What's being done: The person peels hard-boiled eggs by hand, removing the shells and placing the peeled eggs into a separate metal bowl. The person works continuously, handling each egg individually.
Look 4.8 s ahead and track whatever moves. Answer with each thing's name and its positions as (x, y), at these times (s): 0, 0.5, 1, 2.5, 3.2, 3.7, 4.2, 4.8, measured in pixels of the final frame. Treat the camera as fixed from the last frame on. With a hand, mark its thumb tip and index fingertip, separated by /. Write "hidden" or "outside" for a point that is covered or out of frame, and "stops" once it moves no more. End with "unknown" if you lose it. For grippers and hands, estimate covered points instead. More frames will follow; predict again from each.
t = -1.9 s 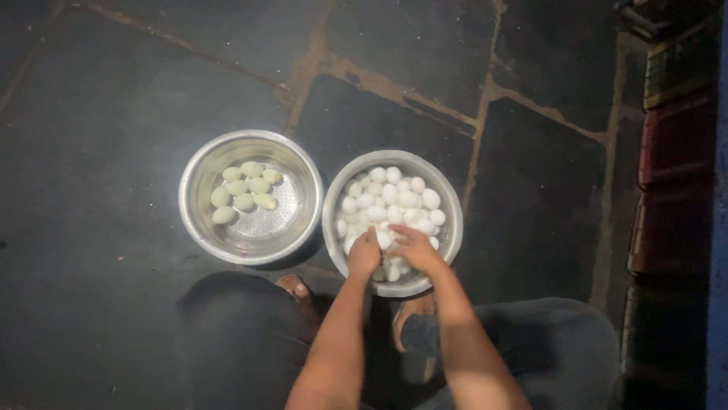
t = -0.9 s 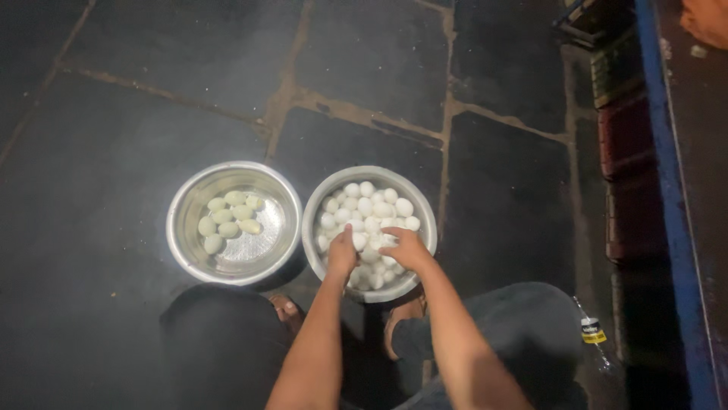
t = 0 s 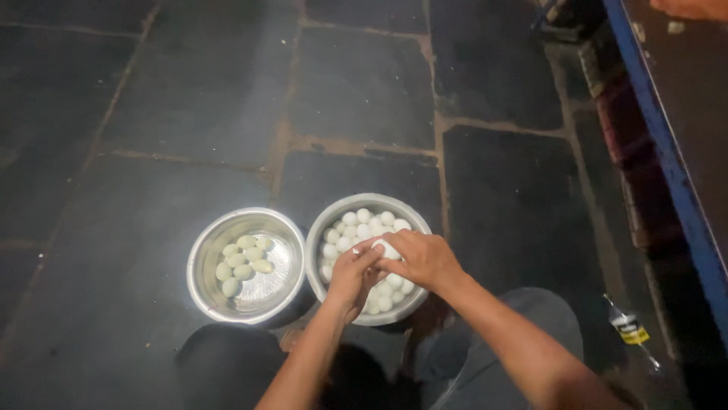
white hard-boiled egg: (386, 249) (378, 250) (374, 249) (379, 246) (381, 241) stops
left hand: (377, 247)/(385, 239) (375, 234)/(376, 237) (372, 235)/(370, 237) (373, 236)/(383, 226) (392, 245)/(384, 220) (387, 243)/(376, 231) (380, 238)/(380, 228) (372, 234)/(381, 223)
right hand: (379, 264)/(383, 236) (390, 241)/(385, 231) (388, 242)/(387, 232) (408, 226)/(407, 228) (400, 234)/(391, 229) (405, 226)/(399, 217) (400, 219)/(395, 218) (397, 220)/(397, 214)

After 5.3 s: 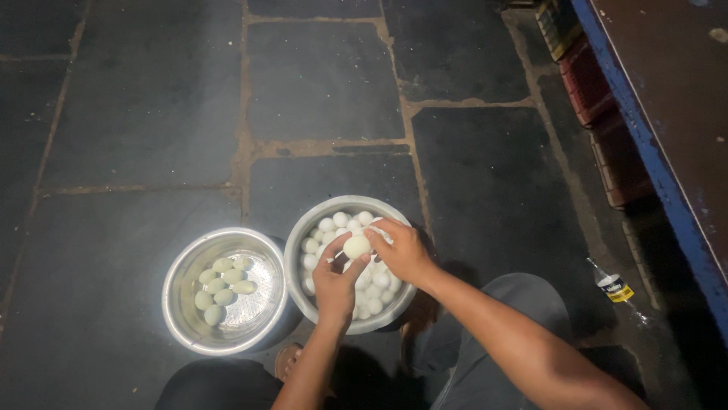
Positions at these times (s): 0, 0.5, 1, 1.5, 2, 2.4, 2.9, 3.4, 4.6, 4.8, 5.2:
white hard-boiled egg: (357, 247) (351, 246) (344, 244) (339, 255) (335, 265) (333, 271) (259, 280) stops
white hard-boiled egg: hidden hidden hidden hidden hidden hidden (361, 269) (356, 261) (368, 262) (367, 261) (373, 253)
left hand: (367, 257)/(351, 236) (349, 251)/(341, 238) (350, 247)/(335, 237) (362, 288)/(340, 269) (350, 280)/(345, 278) (360, 280)/(354, 281) (357, 261)/(357, 277) (349, 254)/(357, 251) (358, 263)/(362, 253) (357, 264)/(361, 249) (370, 266)/(362, 249)
right hand: (367, 234)/(367, 231) (380, 229)/(376, 225) (379, 246)/(377, 226) (370, 295)/(366, 293) (373, 301)/(377, 298) (340, 256)/(340, 264) (361, 280)/(361, 265) (355, 256)/(356, 253) (377, 273)/(373, 249) (384, 255)/(375, 244) (385, 250)/(379, 238)

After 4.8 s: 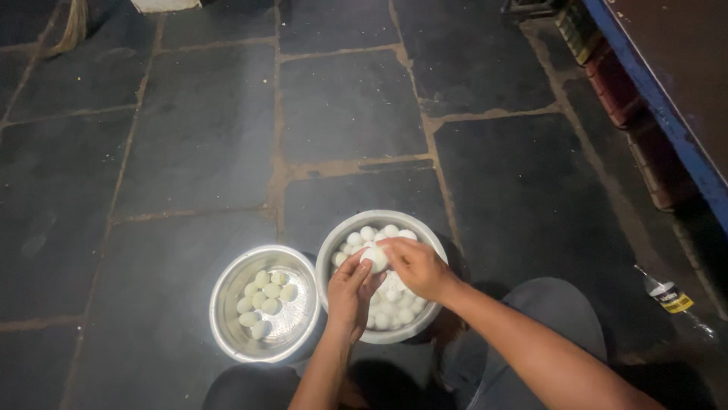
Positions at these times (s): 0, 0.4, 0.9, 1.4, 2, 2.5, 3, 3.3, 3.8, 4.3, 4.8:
left hand: (365, 261)/(370, 249) (377, 263)/(371, 248) (377, 260)/(382, 247) (378, 258)/(381, 246) (384, 261)/(373, 239) (386, 259)/(374, 238) (391, 259)/(379, 241) stops
right hand: (388, 251)/(381, 242) (390, 247)/(385, 237) (393, 238)/(391, 232) (398, 234)/(404, 229) (384, 246)/(383, 236) (388, 247)/(384, 238) (390, 246)/(388, 236) (389, 249)/(387, 234) (400, 235)/(397, 231) (402, 241)/(397, 233) (401, 240)/(399, 227)

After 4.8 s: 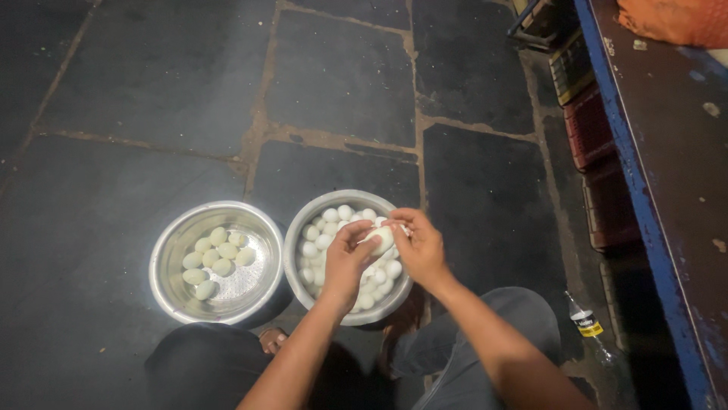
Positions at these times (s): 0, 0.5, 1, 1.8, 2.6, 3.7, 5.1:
white hard-boiled egg: (380, 239) (375, 242) (374, 241) (336, 236) (255, 269) (236, 271) (236, 271)
white hard-boiled egg: hidden hidden hidden hidden (369, 266) (366, 269) (371, 246)
left hand: (375, 243)/(368, 224) (386, 253)/(371, 221) (380, 250)/(372, 226) (326, 221)/(336, 218) (251, 274)/(267, 277) (343, 240)/(368, 252) (361, 236)/(364, 231)
right hand: (392, 228)/(391, 215) (385, 232)/(380, 229) (392, 230)/(386, 229) (383, 239)/(381, 238) (367, 278)/(374, 260) (360, 286)/(363, 257) (382, 241)/(382, 237)

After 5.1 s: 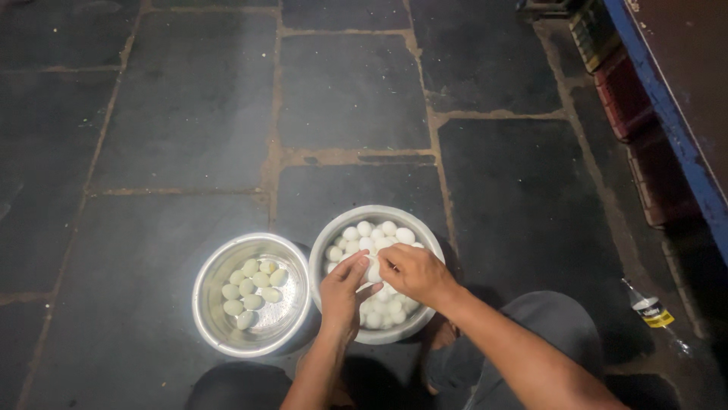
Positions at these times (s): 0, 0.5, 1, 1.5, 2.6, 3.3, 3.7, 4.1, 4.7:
left hand: (363, 260)/(368, 253) (381, 275)/(377, 252) (376, 270)/(375, 253) (383, 279)/(373, 250) (380, 269)/(383, 258) (385, 273)/(376, 249) (377, 270)/(376, 246) (377, 267)/(377, 245) (379, 267)/(379, 250)
right hand: (380, 264)/(380, 260) (382, 263)/(381, 258) (390, 257)/(387, 252) (402, 241)/(399, 236) (396, 260)/(393, 255) (393, 254)/(386, 240) (403, 243)/(395, 234) (387, 256)/(387, 254) (393, 252)/(391, 247)

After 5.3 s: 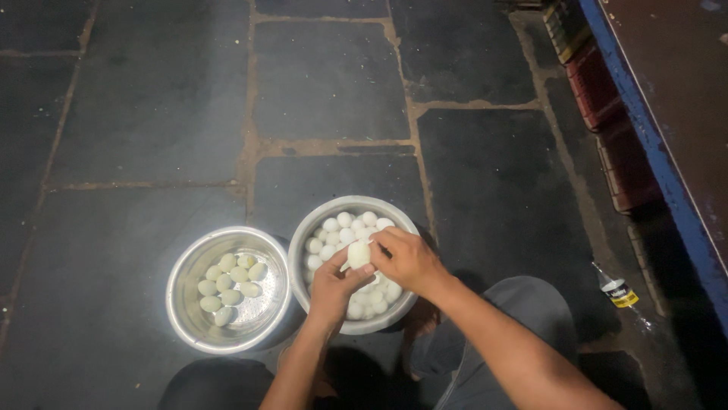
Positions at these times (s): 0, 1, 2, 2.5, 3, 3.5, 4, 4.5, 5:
left hand: (371, 267)/(368, 243) (362, 258)/(355, 235) (371, 263)/(360, 237) (376, 262)/(354, 227) (367, 258)/(356, 237) (367, 261)/(338, 223) (370, 263)/(341, 227) stops
right hand: (374, 247)/(372, 241) (371, 244)/(370, 236) (371, 243)/(366, 236) (369, 246)/(364, 232) (372, 244)/(374, 235) (370, 249)/(372, 228) (374, 246)/(376, 225) (374, 249)/(378, 223) (364, 242)/(367, 222)

